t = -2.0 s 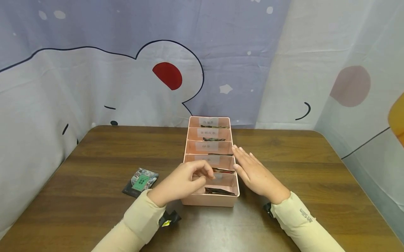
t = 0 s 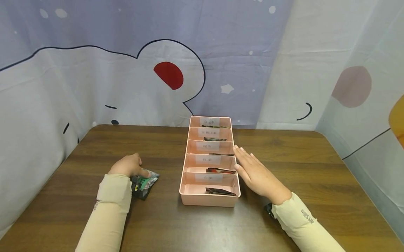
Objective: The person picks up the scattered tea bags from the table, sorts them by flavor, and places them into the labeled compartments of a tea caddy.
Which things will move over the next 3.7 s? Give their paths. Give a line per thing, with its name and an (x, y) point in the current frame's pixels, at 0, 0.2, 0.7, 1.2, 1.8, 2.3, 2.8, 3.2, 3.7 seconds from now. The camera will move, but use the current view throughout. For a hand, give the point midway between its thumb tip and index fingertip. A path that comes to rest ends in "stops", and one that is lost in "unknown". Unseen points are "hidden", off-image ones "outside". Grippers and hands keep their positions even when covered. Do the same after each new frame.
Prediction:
green and black tea bag: (145, 183) (145, 183) (146, 184) (151, 179) (154, 168) (160, 156) (164, 147) (167, 143) (180, 135)
left hand: (144, 170) (143, 171) (144, 170) (148, 166) (153, 152) (154, 143) (154, 136) (156, 132) (167, 123)

